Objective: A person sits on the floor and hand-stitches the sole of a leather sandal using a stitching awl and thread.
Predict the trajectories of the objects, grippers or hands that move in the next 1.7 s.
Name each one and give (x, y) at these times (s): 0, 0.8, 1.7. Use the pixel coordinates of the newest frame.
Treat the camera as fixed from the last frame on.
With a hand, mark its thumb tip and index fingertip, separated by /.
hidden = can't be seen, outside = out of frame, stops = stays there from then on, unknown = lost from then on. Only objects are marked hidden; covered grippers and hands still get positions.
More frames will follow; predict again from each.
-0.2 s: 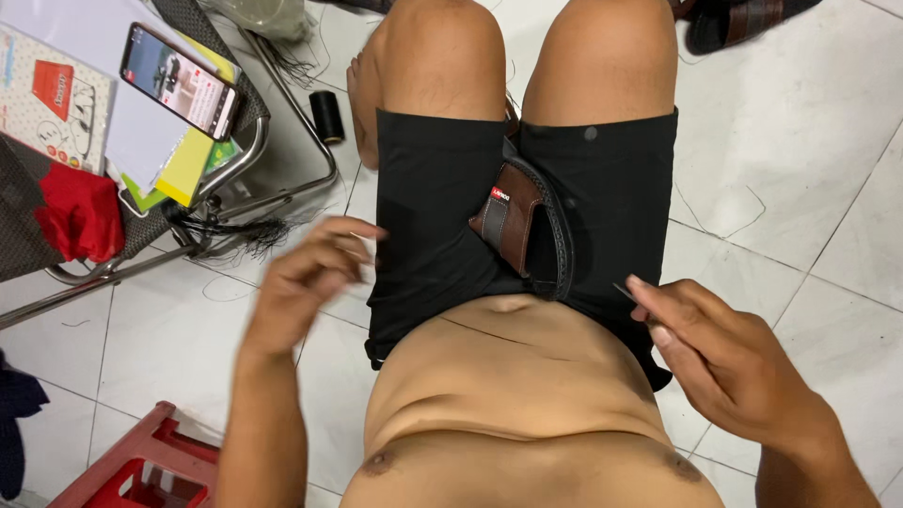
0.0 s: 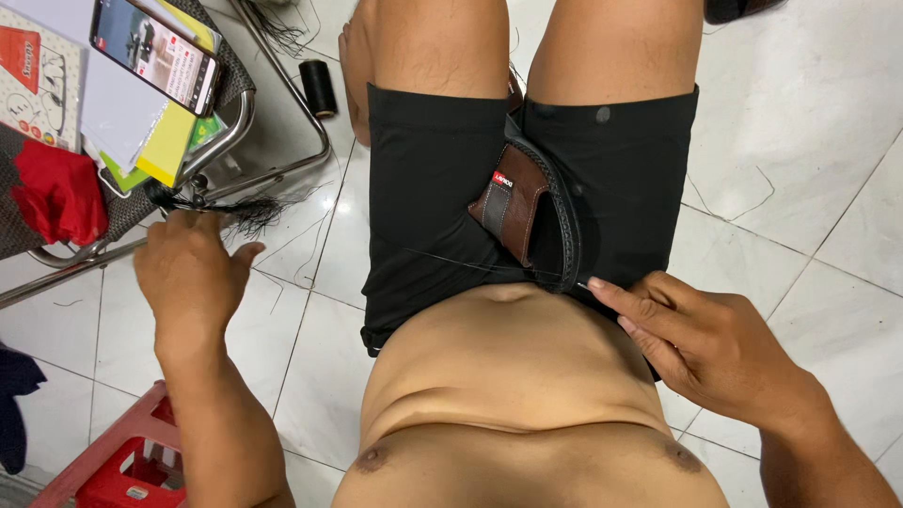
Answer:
stitching awl: (590, 288) (600, 265) (600, 264)
black stitching thread: (451, 261) hidden (477, 256)
brown leather sandal with black sole: (529, 212) (555, 236) (548, 218)
left hand: (270, 242)/(243, 219) (589, 259)/(598, 221) (193, 89)/(142, 76)
right hand: (639, 325)/(601, 289) (651, 311)/(604, 272) (629, 274)/(614, 280)

